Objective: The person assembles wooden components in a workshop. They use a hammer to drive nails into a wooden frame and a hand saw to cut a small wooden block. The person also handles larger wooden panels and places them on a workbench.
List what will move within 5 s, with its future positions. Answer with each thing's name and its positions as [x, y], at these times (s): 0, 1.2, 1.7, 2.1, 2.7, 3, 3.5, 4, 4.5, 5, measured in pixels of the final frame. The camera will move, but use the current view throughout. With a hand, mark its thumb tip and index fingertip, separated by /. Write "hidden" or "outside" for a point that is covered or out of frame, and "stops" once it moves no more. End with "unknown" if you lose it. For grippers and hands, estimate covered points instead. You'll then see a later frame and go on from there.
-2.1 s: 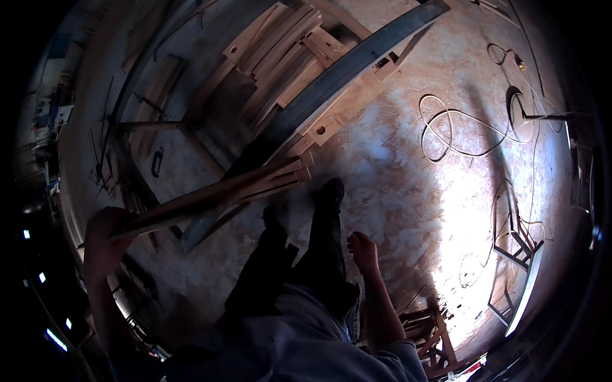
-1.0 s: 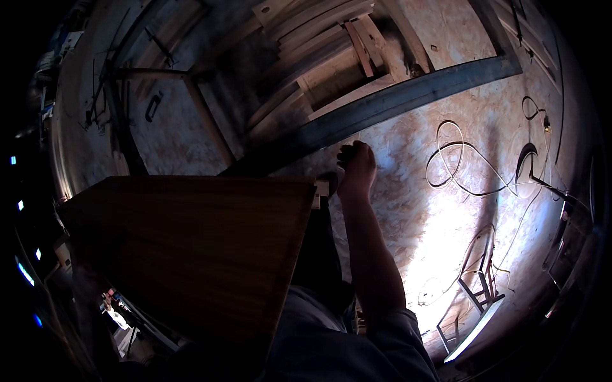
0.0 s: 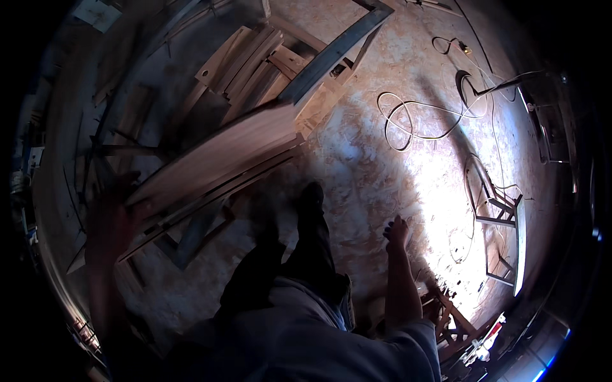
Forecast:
large wooden panel: [218, 160] [131, 212] stops
left hand: [144, 202]/[133, 178] [102, 295]/[81, 280] [204, 315]/[204, 299] [174, 296]/[170, 286] [186, 304]/[183, 296] [192, 305]/[189, 297] [188, 303]/[185, 296] [192, 306]/[189, 298] [196, 308]/[193, 301] [198, 308]/[195, 300]
right hand: [398, 215]/[392, 219] [356, 295]/[353, 296] [332, 320]/[329, 321] [295, 317]/[293, 316] [310, 322]/[308, 323] [309, 319]/[307, 319] [311, 319]/[310, 319] [309, 322]/[307, 323] [310, 319]/[309, 319] [314, 319]/[313, 318]

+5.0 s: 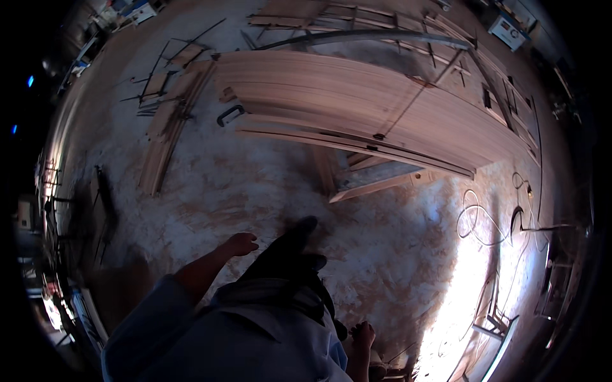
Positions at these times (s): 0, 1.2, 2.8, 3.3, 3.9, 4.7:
large wooden panel: [397, 108] [397, 108] [427, 140] [405, 169] [403, 182] [425, 145]
long grooved wooden rail: [372, 150] [372, 150] [372, 150] [430, 195] [430, 202] [404, 166]
left hand: [257, 247]/[255, 239] [256, 236]/[253, 231] [429, 107]/[443, 84] [444, 116]/[431, 105] [455, 119]/[423, 109] [443, 115]/[444, 107]
right hand: [365, 321]/[360, 321] [369, 375]/[352, 334] [442, 188]/[433, 188] [438, 184]/[428, 182] [439, 186]/[430, 185] [441, 184]/[433, 180]

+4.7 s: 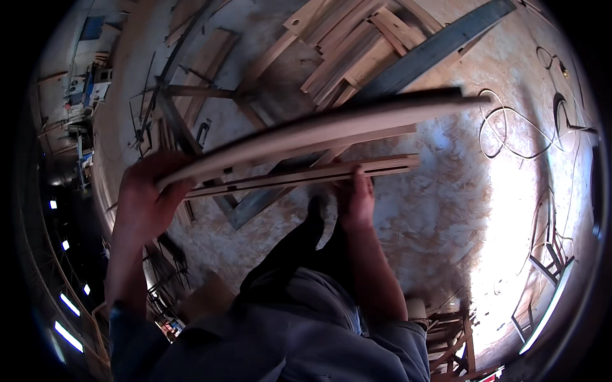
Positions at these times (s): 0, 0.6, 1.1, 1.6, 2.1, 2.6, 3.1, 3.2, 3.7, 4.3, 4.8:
large wooden panel: [296, 132] [228, 147] [236, 145] [203, 148] stops
long grooved wooden rail: [277, 180] [236, 186] stops
left hand: [184, 183]/[184, 162] [194, 158]/[195, 140] [204, 148]/[189, 109] [121, 205]/[92, 186] [253, 268]/[251, 261] [236, 237]/[236, 229] [266, 266]/[267, 262] [271, 271]/[272, 267] [260, 261]/[258, 254] [264, 263]/[262, 254] [267, 255]/[268, 248]
right hand: [359, 167]/[349, 161] [356, 161]/[345, 152] [368, 256]/[363, 249] [376, 274]/[373, 274] [363, 272]/[364, 272] [364, 292]/[364, 295] [383, 298]/[381, 299] [384, 301]/[382, 302] [387, 288]/[386, 285] [392, 299]/[389, 298] [383, 306]/[382, 304]

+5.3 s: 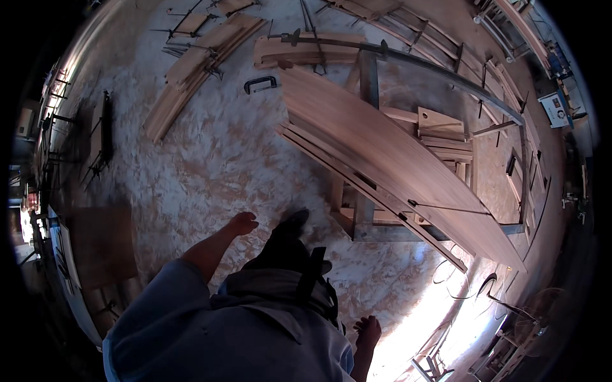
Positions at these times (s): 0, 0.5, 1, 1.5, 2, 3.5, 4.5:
left hand: [258, 225]/[254, 220] [267, 234]/[265, 231] [249, 222]/[247, 221] [226, 184]/[226, 183] [227, 165]/[228, 165] [251, 183]/[253, 178] [338, 270]/[338, 265]
right hand: [371, 318]/[366, 317] [360, 324]/[354, 326] [368, 297]/[363, 299] [330, 294]/[325, 296] [315, 289]/[309, 290] [228, 317]/[231, 315] [176, 257]/[179, 251]

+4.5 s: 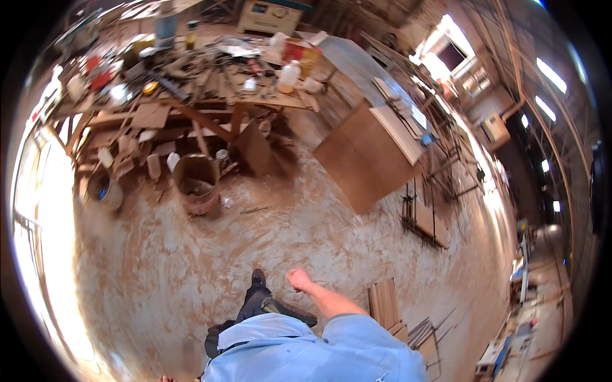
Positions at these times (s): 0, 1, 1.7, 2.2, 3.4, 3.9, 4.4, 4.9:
short wooden slat with tenon: hidden [406, 111] [406, 111] [405, 111] [391, 91] [323, 169] [281, 283] [155, 286]
left hand: [167, 368]/[170, 368] [219, 211]/[221, 211] [276, 189]/[271, 187] [298, 175]/[286, 178] [315, 190]/[308, 191] [314, 159]/[297, 162] [266, 261]/[254, 268] [165, 255]/[152, 258]
right hand: [286, 274]/[288, 281] [376, 175]/[373, 177] [398, 121]/[396, 123] [395, 120]/[390, 118] [381, 114]/[378, 113] [342, 179]/[340, 184] [268, 215]/[269, 220] [70, 228]/[82, 262]

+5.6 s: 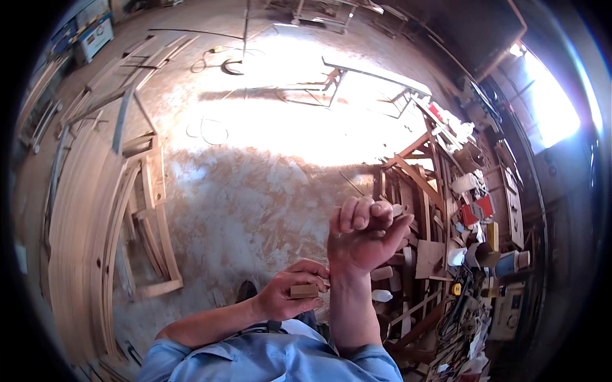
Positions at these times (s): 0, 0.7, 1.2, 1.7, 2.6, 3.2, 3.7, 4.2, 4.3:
short wooden slat with tenon: [304, 291] [349, 80] [333, 52] [336, 46] [332, 51] stops
wooden frame saw with red cord: hidden hidden hidden [337, 51] [337, 60] [334, 55] [333, 29] stops
left hand: [319, 303]/[325, 291] [344, 112]/[344, 109] [330, 48]/[330, 54] [332, 49]/[324, 47] [327, 57]/[323, 58] [325, 62]/[322, 59] [327, 62]/[322, 58] stops
right hand: [411, 217]/[379, 212] [389, 87]/[374, 77] [331, 87]/[327, 92] [339, 68]/[336, 72] [344, 65]/[346, 67] [342, 63]/[345, 64] [349, 34]/[346, 36] stops

